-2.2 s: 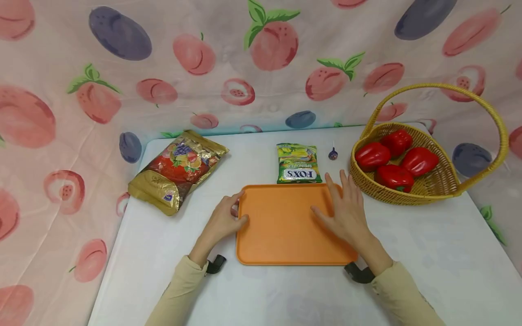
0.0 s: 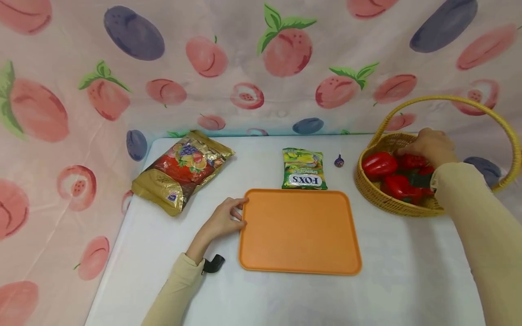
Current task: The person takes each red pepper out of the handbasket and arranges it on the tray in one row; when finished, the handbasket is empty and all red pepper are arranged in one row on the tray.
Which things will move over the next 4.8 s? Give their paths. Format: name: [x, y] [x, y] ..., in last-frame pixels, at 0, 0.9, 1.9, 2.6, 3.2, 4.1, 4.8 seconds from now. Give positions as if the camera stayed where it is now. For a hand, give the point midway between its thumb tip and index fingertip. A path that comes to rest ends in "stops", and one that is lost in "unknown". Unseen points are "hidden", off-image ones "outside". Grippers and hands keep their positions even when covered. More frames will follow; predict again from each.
red bell pepper: [412, 159] [408, 150] [322, 177] [271, 196] [265, 197] [261, 199] [259, 201]
right hand: [411, 148] [422, 142] [327, 178] [276, 198] [271, 199] [264, 197] [262, 199]

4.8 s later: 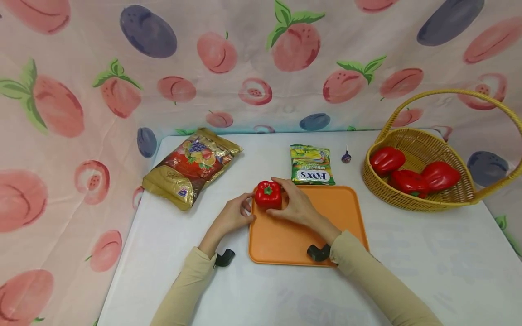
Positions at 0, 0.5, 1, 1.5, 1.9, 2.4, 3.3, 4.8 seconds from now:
right hand: [271, 194] [272, 194] [277, 195] [287, 194] [300, 189] [322, 176] [365, 149] [398, 144]

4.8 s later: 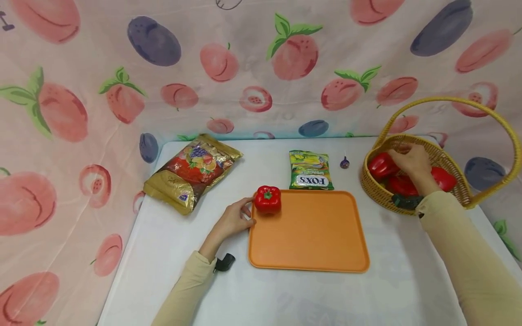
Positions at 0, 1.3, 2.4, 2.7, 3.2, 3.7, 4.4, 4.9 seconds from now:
red bell pepper: [383, 165] [383, 167] [384, 167] [385, 166] [390, 163] [393, 155] [383, 156] [366, 162]
right hand: [395, 149] [390, 159] [389, 155] [388, 155] [393, 152] [396, 147] [385, 147] [367, 153]

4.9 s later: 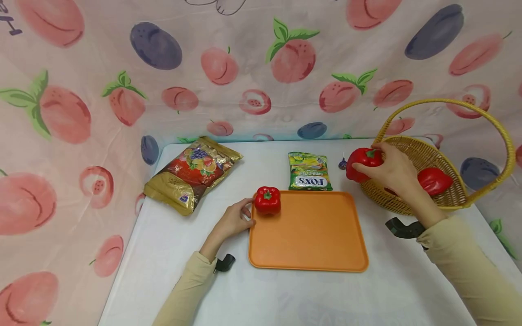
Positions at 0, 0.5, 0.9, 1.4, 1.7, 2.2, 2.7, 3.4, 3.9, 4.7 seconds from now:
red bell pepper: [363, 164] [341, 174] [330, 180] [316, 187] [307, 191] [296, 197] stops
right hand: [363, 155] [341, 168] [329, 174] [315, 181] [305, 186] [294, 193] [292, 195] stops

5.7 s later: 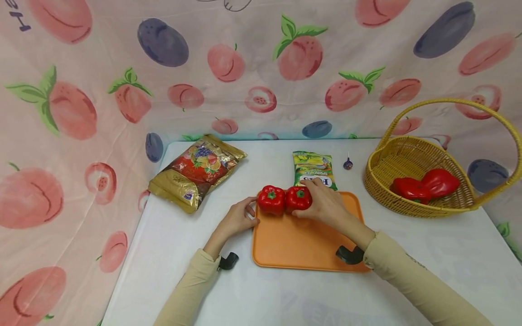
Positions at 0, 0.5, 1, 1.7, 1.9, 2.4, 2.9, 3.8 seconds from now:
right hand: [298, 198] [303, 195] [309, 192] [329, 174] [338, 170] [364, 160] [392, 155] [431, 162]

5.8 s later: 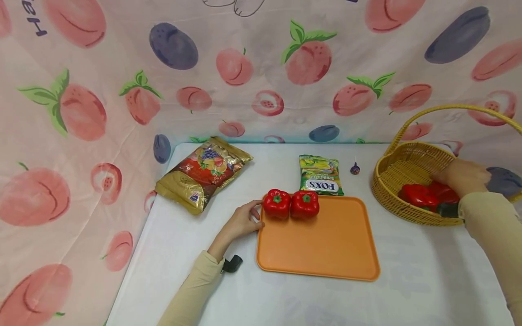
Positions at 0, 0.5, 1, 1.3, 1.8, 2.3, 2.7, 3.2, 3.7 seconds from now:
red bell pepper: hidden [442, 189] [438, 180] [438, 178] [432, 175] [429, 174] [429, 172] [429, 169] [426, 166]

